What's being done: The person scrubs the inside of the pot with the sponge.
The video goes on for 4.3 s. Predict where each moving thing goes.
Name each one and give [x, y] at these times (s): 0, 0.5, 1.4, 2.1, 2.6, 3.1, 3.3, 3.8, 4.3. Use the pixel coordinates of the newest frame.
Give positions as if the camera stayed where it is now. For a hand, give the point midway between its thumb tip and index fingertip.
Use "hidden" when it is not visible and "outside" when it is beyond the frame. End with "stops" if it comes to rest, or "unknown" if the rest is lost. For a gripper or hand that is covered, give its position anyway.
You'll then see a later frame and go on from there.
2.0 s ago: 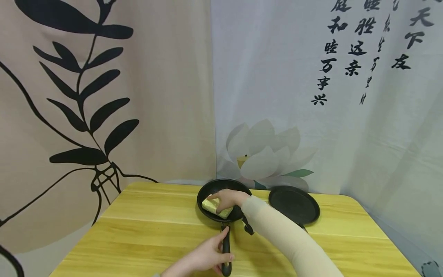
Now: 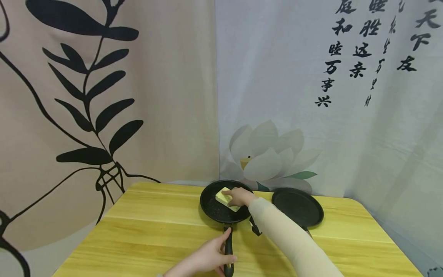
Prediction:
yellow sponge: [227, 199] [231, 202] [231, 207] [229, 209] [227, 211] [223, 211] [221, 210] [218, 207] [219, 203]
right hand: [221, 199] [224, 201] [226, 209] [224, 211] [222, 214] [219, 214] [216, 213] [213, 209] [213, 204]

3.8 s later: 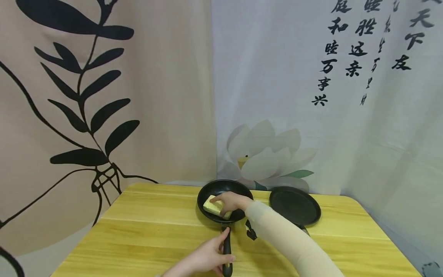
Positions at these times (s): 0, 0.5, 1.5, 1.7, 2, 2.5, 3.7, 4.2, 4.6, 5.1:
yellow sponge: [216, 207] [217, 203] [224, 199] [226, 200] [228, 201] [226, 205] [232, 195] [237, 189] [251, 181] [276, 181]
right hand: [211, 209] [210, 204] [217, 200] [219, 200] [221, 202] [221, 208] [224, 194] [231, 187] [245, 180] [270, 178]

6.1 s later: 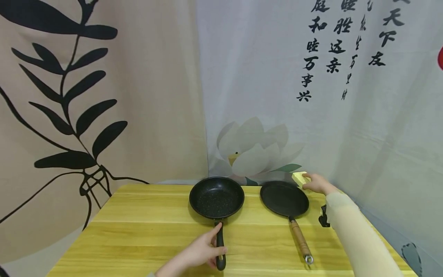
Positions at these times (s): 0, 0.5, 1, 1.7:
yellow sponge: [303, 181] [316, 186] [322, 196] [320, 199]
right hand: [299, 181] [312, 186] [316, 194] [314, 196]

